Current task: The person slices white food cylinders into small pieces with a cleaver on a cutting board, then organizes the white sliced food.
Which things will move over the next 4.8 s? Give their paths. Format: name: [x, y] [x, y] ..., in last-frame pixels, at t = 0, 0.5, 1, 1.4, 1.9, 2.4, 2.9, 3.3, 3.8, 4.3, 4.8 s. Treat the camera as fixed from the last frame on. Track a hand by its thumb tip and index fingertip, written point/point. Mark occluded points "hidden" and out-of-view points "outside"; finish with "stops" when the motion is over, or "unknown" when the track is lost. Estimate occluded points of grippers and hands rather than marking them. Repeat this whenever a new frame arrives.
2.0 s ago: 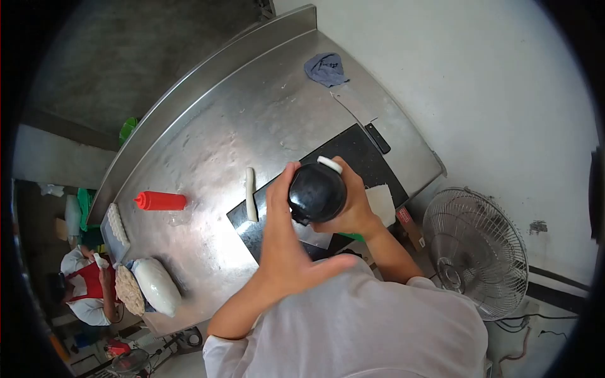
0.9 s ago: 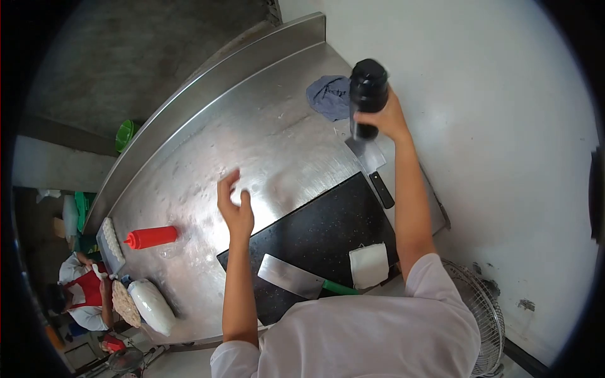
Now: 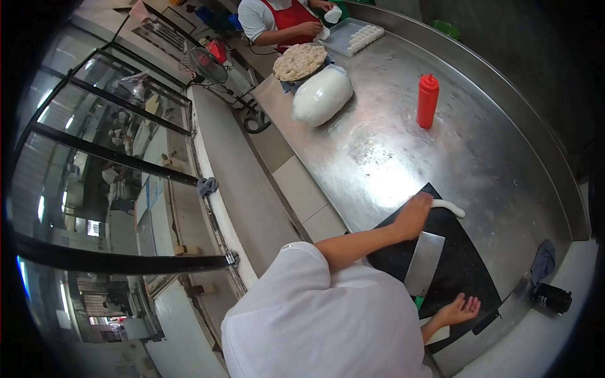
green-handled cleaver: [423, 267] [423, 267] [416, 274] [433, 307] [431, 275] [416, 229] [421, 212] [408, 309] [405, 350] [419, 333] [419, 334]
long white dough cylinder: [441, 205] [435, 212] [441, 203] [446, 211] [440, 220] [432, 228] stops
small white dough piece: hidden hidden hidden hidden hidden hidden [414, 205] [397, 264] [394, 267] hidden hidden
left hand: [423, 219]/[429, 198] [418, 207]/[430, 198] [439, 207]/[444, 179] [455, 217]/[457, 183] [448, 220]/[452, 193] [403, 214]/[409, 208] [412, 206]/[416, 203] [397, 261]/[400, 263] [390, 278]/[402, 271] [395, 300]/[424, 293] [404, 298]/[424, 287]
right hand: [464, 294]/[478, 301] [396, 320]/[419, 321] [399, 309]/[406, 308] [394, 317]/[405, 316] [406, 287]/[402, 287] [400, 254]/[403, 258] [406, 231]/[410, 236] [382, 308]/[380, 309] [385, 346]/[383, 338] [407, 341]/[396, 336] [406, 336]/[395, 333]

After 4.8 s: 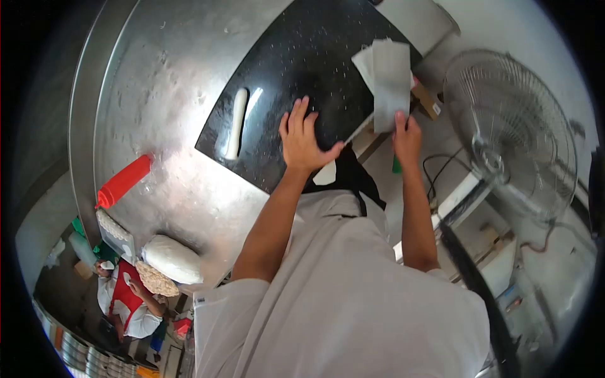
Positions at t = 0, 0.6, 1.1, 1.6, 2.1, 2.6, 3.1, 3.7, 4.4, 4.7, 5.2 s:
green-handled cleaver: [391, 91] [344, 171] [318, 158] [317, 157] [323, 161] [331, 153] [336, 143] [343, 124] [330, 134] [350, 101] [301, 189]
small white dough piece: hidden [309, 167] [309, 167] [309, 167] [309, 167] [309, 167] [309, 167] [309, 167] [309, 167] [309, 167] [297, 172]
left hand: [339, 140]/[317, 115] [310, 132]/[275, 99] [328, 146]/[326, 101] [338, 161]/[350, 115] [340, 171]/[363, 130] [350, 158]/[365, 116] [355, 147]/[365, 104] [361, 125]/[366, 77] [348, 139]/[367, 101] [320, 138]/[353, 137] [300, 155]/[307, 154]
right hand: [397, 112]/[395, 125] [346, 197]/[360, 196] [322, 185]/[338, 162] [313, 188]/[332, 161] [319, 192]/[341, 171] [335, 186]/[355, 162] [345, 176]/[359, 147] [352, 152]/[368, 124] [330, 162]/[350, 142] [349, 131]/[362, 114] [316, 214]/[326, 200]

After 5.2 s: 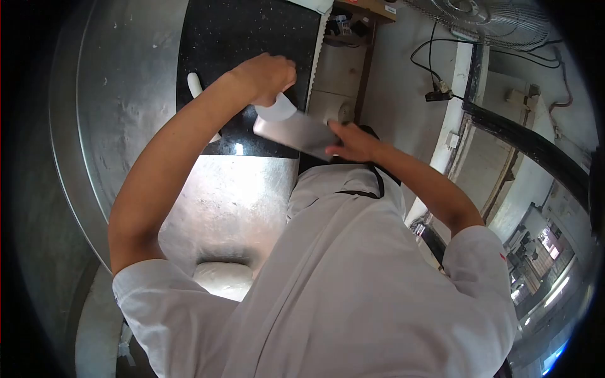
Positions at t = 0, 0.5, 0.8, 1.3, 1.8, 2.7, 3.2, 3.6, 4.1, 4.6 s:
green-handled cleaver: [300, 133] [309, 97] [296, 65] [250, 72] [227, 126] outside outside outside [350, 87] [294, 92]
small white dough piece: [275, 107] outside outside outside stops
small white dough piece: hidden hidden hidden hidden [212, 139] [274, 95] [275, 94] stops
left hand: [269, 91]/[276, 86] outside outside [194, 146]/[187, 139] [211, 144]/[203, 144] [287, 93]/[271, 78] [321, 74]/[288, 44] [322, 68]/[288, 42] [293, 51]/[256, 30] [302, 80]/[278, 38]
right hand: [329, 150]/[332, 131] [345, 120]/[349, 100] [338, 75]/[331, 59] [293, 61]/[286, 50] [267, 117]/[261, 109] [351, 8]/[357, 11] outside/[344, 1] [332, 8]/[345, 22] [361, 109]/[369, 109] [318, 115]/[320, 87]

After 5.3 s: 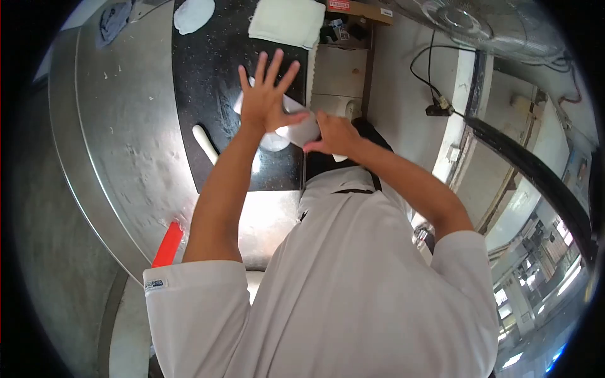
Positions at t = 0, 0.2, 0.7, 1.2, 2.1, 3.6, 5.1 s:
green-handled cleaver: [289, 118] [282, 113] [287, 107] [287, 109] [287, 100] [298, 161] [228, 162]
small white dough piece: [274, 141] [274, 141] [274, 141] [274, 141] [274, 141] [236, 103] [186, 25]
left hand: [304, 112]/[299, 61] [297, 102]/[292, 53] [301, 98]/[278, 53] [299, 93]/[271, 52] [296, 87]/[273, 44] [234, 110]/[227, 102] [227, 183]/[217, 184]
right hand: [307, 151]/[319, 118] [298, 145]/[309, 111] [317, 134]/[312, 95] [318, 124]/[313, 91] [311, 122]/[310, 90] [328, 179]/[330, 160] [260, 146]/[251, 137]

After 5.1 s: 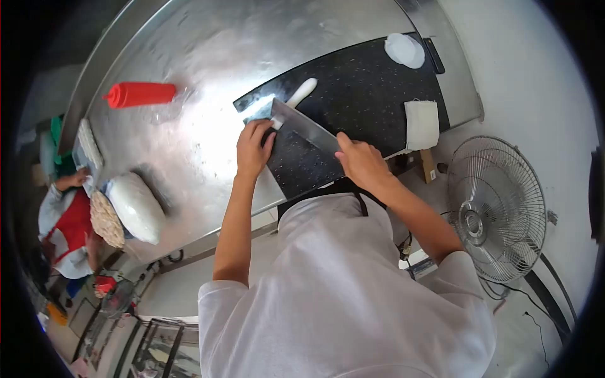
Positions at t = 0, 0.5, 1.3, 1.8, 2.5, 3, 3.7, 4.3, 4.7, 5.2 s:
green-handled cleaver: [307, 129] [336, 150] [452, 144] [424, 134] [398, 198] [329, 178] [340, 166] [345, 170] [339, 174] [352, 168]
long white dough cylinder: [295, 100] [307, 104] stops
small white dough piece: [276, 124] [299, 151] [338, 165] stops
left hand: [273, 133]/[271, 124] [300, 155]/[297, 147] [375, 148]/[377, 123] [364, 168]/[370, 133] [405, 160]/[414, 127] [347, 174]/[358, 138] [352, 172]/[387, 147] [350, 181]/[385, 160] [350, 185]/[384, 158] [362, 174]/[391, 142]
right hand: [339, 154]/[344, 144] [343, 186]/[356, 177] [437, 170]/[438, 164] [428, 147]/[424, 152] [388, 211]/[382, 218] [328, 199]/[342, 191] [324, 192]/[348, 181] [326, 197]/[350, 190] [323, 201]/[346, 190] [343, 199]/[363, 180]

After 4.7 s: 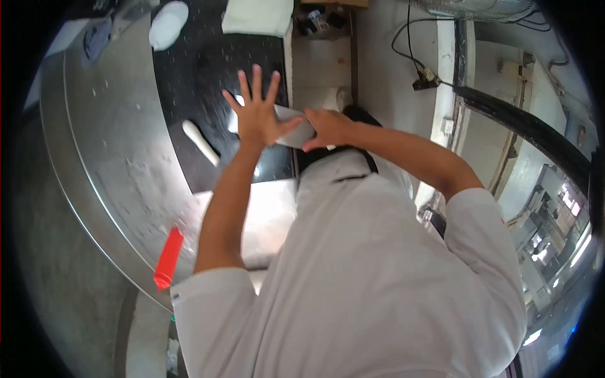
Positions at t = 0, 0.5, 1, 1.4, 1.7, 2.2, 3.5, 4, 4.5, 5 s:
green-handled cleaver: [282, 126] [278, 111] [275, 104] [259, 85] [262, 93] [265, 79] [304, 129] [268, 68] [239, 63] [215, 80]
small white dough piece: [265, 129] [265, 129] [265, 129] [265, 129] [265, 129] [265, 129] [226, 126] [198, 109] [183, 116] [158, 129]
left hand: [300, 117]/[277, 72] [293, 99]/[262, 58] [290, 92]/[256, 52] [270, 74]/[243, 36] [272, 79]/[255, 39] [274, 61]/[259, 26] [219, 112]/[214, 110] [193, 114]/[184, 108] [171, 127]/[169, 121] [152, 140]/[151, 139]
right hand: [306, 150]/[309, 118] [311, 130]/[303, 97] [308, 122]/[300, 90] [289, 102]/[279, 68] [285, 115]/[289, 83] [287, 97]/[292, 69] [332, 150]/[336, 131] [307, 73]/[306, 57] [280, 54]/[276, 40] [253, 65]/[239, 51]

